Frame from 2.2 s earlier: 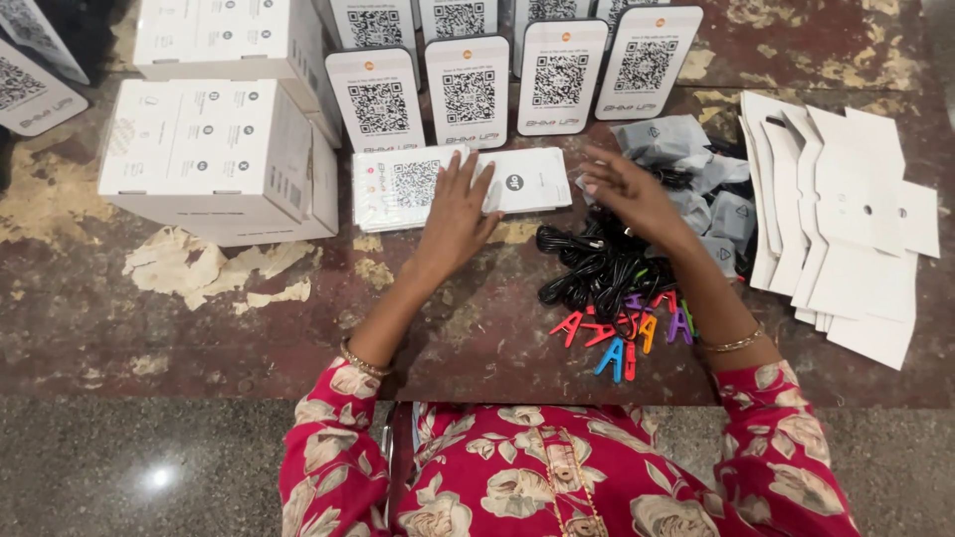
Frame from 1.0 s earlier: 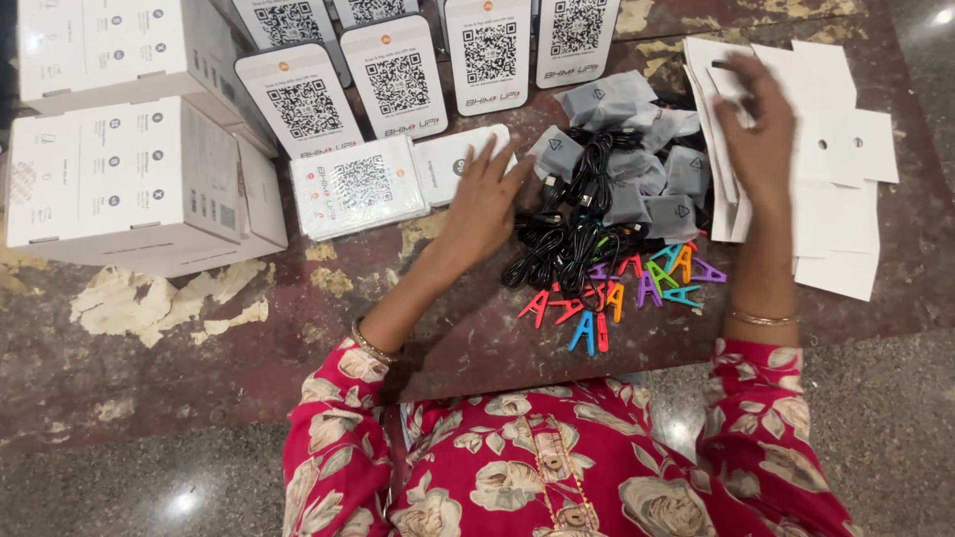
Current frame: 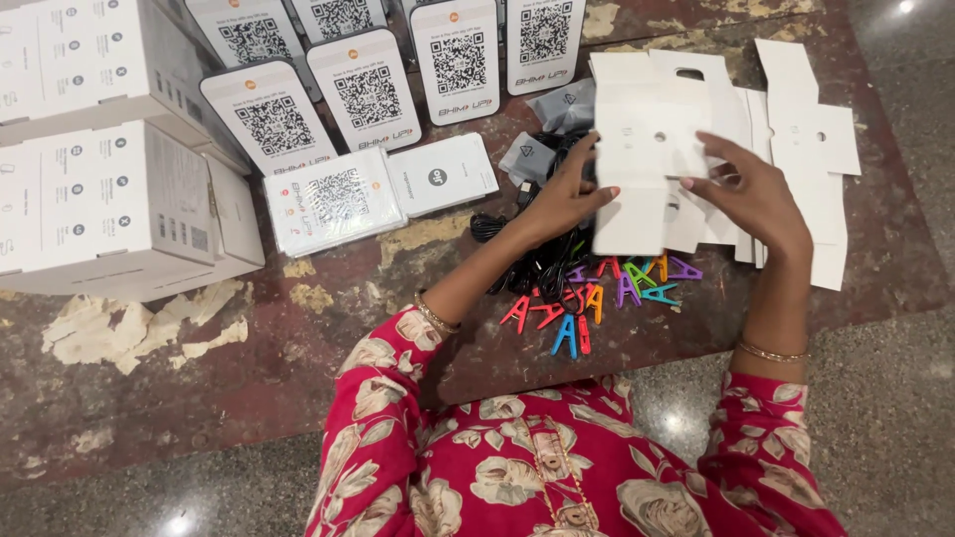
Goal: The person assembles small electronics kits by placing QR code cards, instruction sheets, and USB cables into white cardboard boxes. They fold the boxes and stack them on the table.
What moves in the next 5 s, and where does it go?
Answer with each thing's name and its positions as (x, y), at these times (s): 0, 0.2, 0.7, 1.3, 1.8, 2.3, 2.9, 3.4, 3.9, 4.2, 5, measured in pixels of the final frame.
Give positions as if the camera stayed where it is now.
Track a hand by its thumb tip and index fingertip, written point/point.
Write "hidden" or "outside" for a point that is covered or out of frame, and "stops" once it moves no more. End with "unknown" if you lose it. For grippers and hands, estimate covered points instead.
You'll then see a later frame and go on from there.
bunch of white T-shaped cardboard inserts: (645, 146) (627, 149) (604, 182) (603, 184) (603, 184) (609, 204) (604, 198) stops
bunch of white slotted cardboard inserts: hidden (735, 159) (735, 159) (754, 121) (858, 79) (726, 129) (680, 138) (650, 139) (690, 103) (683, 99) outside
left hand: (613, 194)/(590, 136) (605, 198)/(578, 122) (580, 251)/(573, 171) (573, 256)/(583, 219) (602, 181)/(598, 136) (646, 184)/(632, 138) (638, 158)/(634, 156) (632, 147)/(630, 139) (661, 122)/(660, 87) (655, 108)/(650, 76) (639, 80)/(614, 36)
right hand: (686, 189)/(703, 139) (732, 179)/(732, 144) (765, 197)/(827, 163) (783, 151)/(833, 105) (898, 121)/(899, 114) (798, 147)/(794, 149) (758, 146)/(752, 157) (697, 173)/(707, 137) (699, 152)/(723, 99) (709, 131)/(724, 81) (706, 23)/outside

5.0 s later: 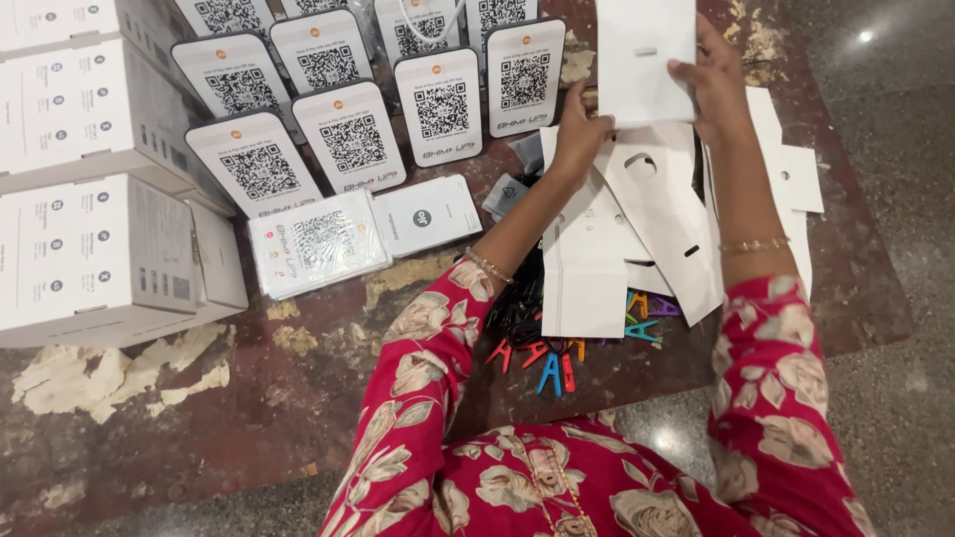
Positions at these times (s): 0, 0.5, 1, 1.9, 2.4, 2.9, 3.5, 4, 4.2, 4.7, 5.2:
bunch of white slotted cardboard inserts: (646, 33) (600, 26) (601, 43) (590, 45) (590, 45) (590, 45) (590, 45) (590, 45) (590, 45) hidden hidden
white slotted cardboard insert: (664, 213) (664, 213) (664, 213) (652, 168) (628, 166) (623, 176) (603, 230) (617, 155) hidden hidden hidden
white slotted cardboard insert: hidden hidden hidden hidden (688, 133) (751, 116) (630, 171) (659, 112) (656, 55) (608, 26) (602, 32)
left hand: (610, 122)/(585, 81) (621, 98)/(611, 82) (620, 102)/(592, 88) (581, 138)/(609, 137) (590, 159)/(588, 141) (591, 160)/(589, 145) (590, 152)/(594, 138) (614, 164)/(583, 121) (610, 132)/(600, 93) (612, 84)/(582, 52) (611, 82)/(577, 61)
right hand: (668, 71)/(679, 15) (623, 57)/(620, 41) (644, 84)/(653, 69) (679, 84)/(682, 71) (702, 131)/(734, 90) (804, 59)/(819, 31) (645, 130)/(663, 100) (695, 107)/(696, 72) (694, 43)/(687, 16) (633, 9)/outside (637, 39)/(625, 22)

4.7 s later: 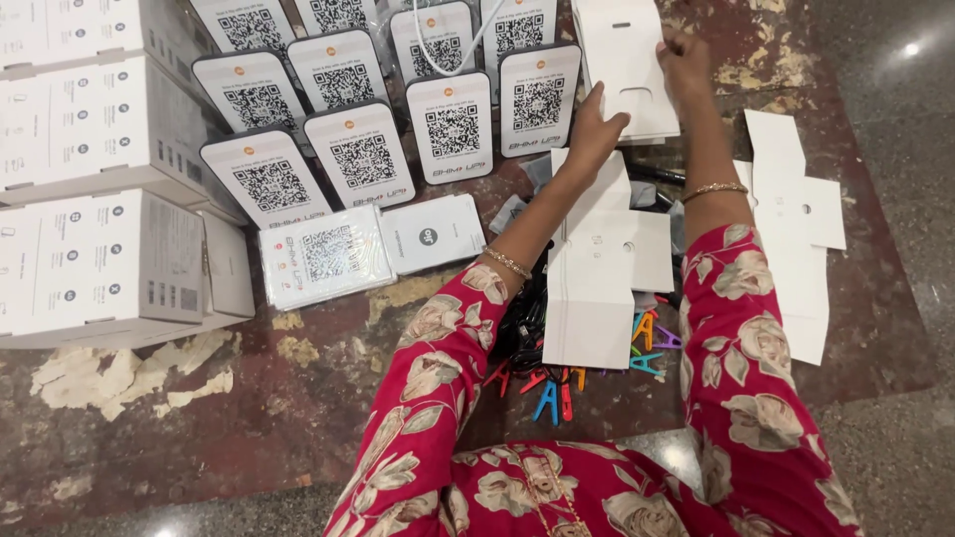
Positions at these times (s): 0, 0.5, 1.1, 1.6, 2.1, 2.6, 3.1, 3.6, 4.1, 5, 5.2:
bunch of white T-shaped cardboard inserts: (601, 254) (601, 254) (601, 254) (604, 254) (611, 256) (629, 241) (625, 261) (650, 242) (634, 245) (690, 122) (683, 49)
white slotted cardboard insert: (627, 57) (622, 60) (630, 72) (624, 82) stops
left hand: (629, 113)/(600, 80) (628, 110)/(594, 87) (627, 127)/(603, 91) (560, 204)/(552, 163) (584, 223)/(568, 174) (574, 193)/(569, 203) (588, 204)/(576, 194) (585, 209)/(580, 178) (598, 215)/(588, 196) (642, 140)/(615, 88) (648, 94)/(626, 37)
right hand: (653, 39)/(648, 28) (656, 68)/(644, 50) (658, 87)/(665, 51) (650, 231)/(656, 196) (666, 215)/(668, 195) (687, 189)/(696, 171) (653, 241)/(655, 205) (685, 203)/(696, 173) (658, 205)/(663, 177) (736, 110)/(773, 59) (725, 36)/outside

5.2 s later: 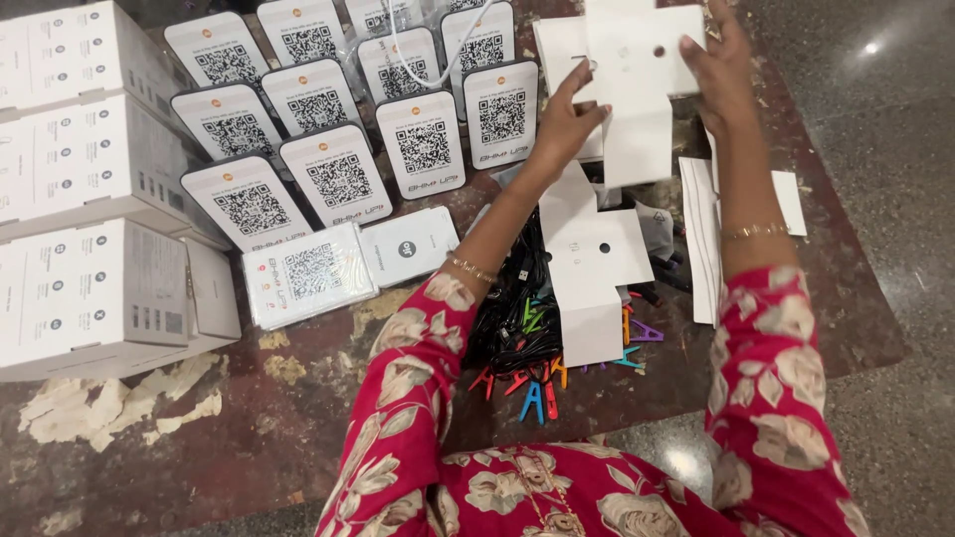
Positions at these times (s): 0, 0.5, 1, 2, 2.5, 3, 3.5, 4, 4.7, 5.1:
bunch of white T-shaped cardboard inserts: (633, 63) (603, 72) (598, 76) (605, 77) stops
white T-shaped cardboard insert: (782, 206) (782, 206) (782, 206) (782, 206) (762, 185) (836, 157) (632, 143) (631, 200) (626, 201) (616, 223)
white slotted cardboard insert: hidden hidden hidden hidden hidden (776, 238) (776, 238) (776, 238) (800, 232) (799, 222)
left hand: (612, 105)/(586, 54) (589, 115)/(575, 67) (588, 126)/(568, 79) (587, 132)/(572, 93) (596, 150)/(584, 108) (597, 157)/(590, 111) (626, 176)/(604, 148) (589, 195)/(588, 163) (600, 183)/(593, 171) (587, 182)/(587, 157)
right hand: (678, 47)/(706, 1) (631, 42)/(650, 11) (629, 97)/(645, 85) (624, 131)/(637, 109) (725, 189)/(778, 147) (869, 158)/(873, 129) (685, 195)/(688, 176) (721, 239)/(786, 202) (810, 210)/(812, 192) (830, 211)/(828, 188)

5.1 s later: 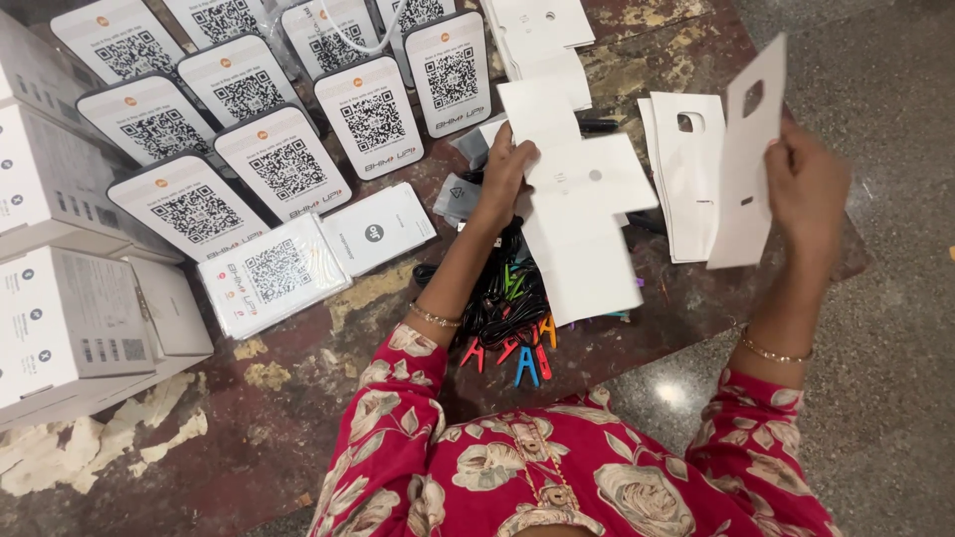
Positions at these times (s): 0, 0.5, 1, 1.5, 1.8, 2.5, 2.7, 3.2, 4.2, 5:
bunch of white T-shaped cardboard inserts: (540, 30) (540, 30) (540, 30) (540, 30) (540, 30) (548, 24) (547, 22) (549, 22) (550, 13) (547, 10)
white T-shaped cardboard insert: (570, 183) (551, 227) stops
white slotted cardboard insert: (748, 161) (625, 217) (632, 231) stops
bunch of white slotted cardboard inserts: (686, 176) (686, 176) (686, 176) (694, 181) (709, 163) (697, 176) (695, 175) (720, 139) (724, 146) (719, 150)
left hand: (536, 144)/(533, 118) (524, 190)/(505, 138) (498, 178)/(490, 176) (522, 188)/(520, 183) (537, 124)/(537, 96) (542, 67)/(493, 31) (542, 67)/(492, 37) (541, 70)/(498, 51) (530, 59)/(486, 38) (542, 55)/(502, 36)
right hand: (776, 146)/(773, 123) (609, 234)/(606, 210) (655, 175)/(727, 127) (686, 168)/(738, 113) (732, 133)/(749, 104) (688, 169)/(728, 138) (686, 171)/(725, 143) (731, 112)/(735, 94) (742, 123)/(750, 102) (572, 62)/(587, 30)

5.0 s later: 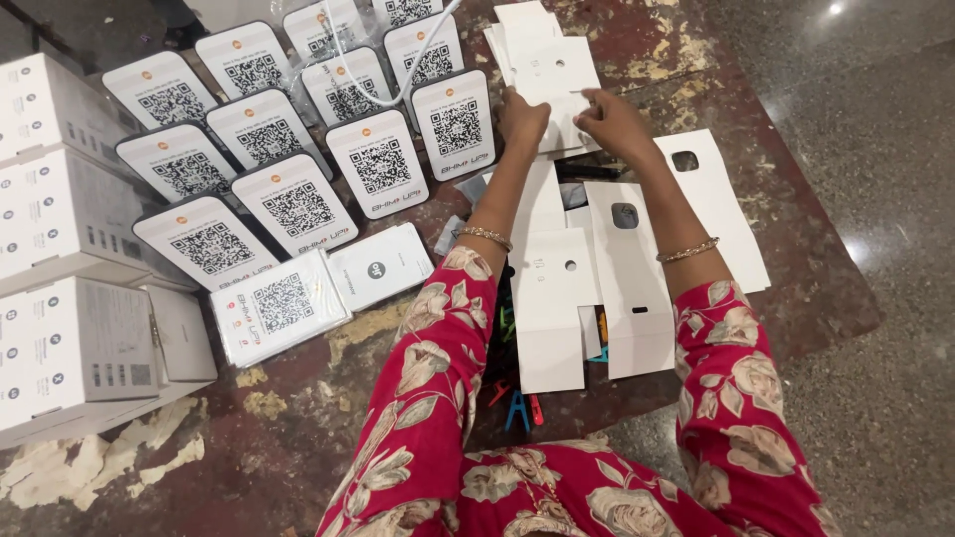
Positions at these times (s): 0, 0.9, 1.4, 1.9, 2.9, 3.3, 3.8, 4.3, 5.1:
bunch of white T-shaped cardboard inserts: (548, 72) (547, 76) (570, 58) (584, 65) (584, 267) (590, 283) stops
bunch of white slotted cardboard inserts: (713, 209) (713, 209) (713, 209) (713, 209) (713, 209) (683, 210) (683, 148) (621, 182) (616, 117)
left hand: (545, 109)/(508, 91) (561, 121)/(521, 98) (573, 126)/(542, 101) (551, 122)/(518, 102) (548, 258)/(544, 252) (509, 269)/(501, 294) (591, 209)/(601, 198) (603, 172)/(606, 179) (593, 142)/(584, 111)
right hand: (573, 116)/(587, 87) (570, 120)/(590, 89) (603, 87)/(604, 81) (615, 82)/(609, 77) (689, 284)/(673, 272) (659, 226)/(718, 165) (664, 176)/(738, 89) (609, 213)/(657, 122) (648, 128)/(662, 90)

